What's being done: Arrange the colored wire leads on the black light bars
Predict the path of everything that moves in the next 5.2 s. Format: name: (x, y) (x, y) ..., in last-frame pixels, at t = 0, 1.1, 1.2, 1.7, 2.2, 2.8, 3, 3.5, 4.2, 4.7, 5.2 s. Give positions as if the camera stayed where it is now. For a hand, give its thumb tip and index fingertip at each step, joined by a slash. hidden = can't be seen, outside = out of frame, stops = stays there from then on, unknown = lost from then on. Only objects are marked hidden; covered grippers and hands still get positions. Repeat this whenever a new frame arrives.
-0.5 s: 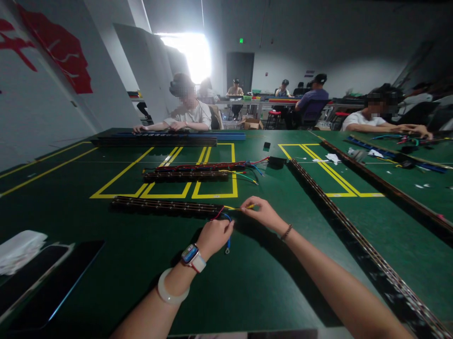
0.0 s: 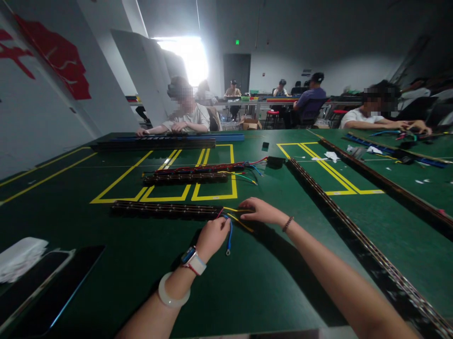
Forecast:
left hand: (231, 220)/(230, 232) (231, 216)/(237, 219) (232, 217)/(237, 219) (233, 218)/(235, 224) (234, 221)/(237, 223) (232, 219)/(233, 226) (232, 221)/(232, 227) (232, 221)/(238, 222) stops
right hand: (242, 218)/(239, 208) (237, 220)/(235, 221) (235, 224)/(232, 222) (230, 235)/(226, 224) (234, 241)/(239, 234) (248, 206)/(251, 206) (245, 205)/(248, 206) (242, 220)/(234, 216) (234, 237)/(232, 235) (209, 210)/(209, 208) (201, 209)/(205, 211)

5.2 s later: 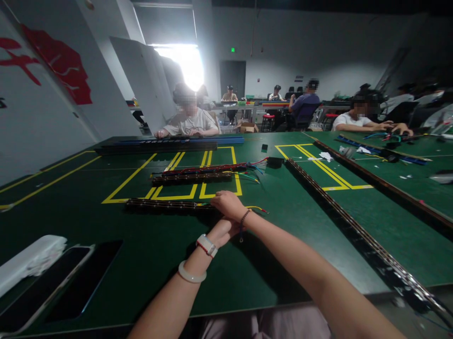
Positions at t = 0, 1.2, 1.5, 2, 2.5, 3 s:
right hand: (212, 204)/(215, 206) (253, 207)/(251, 207) stops

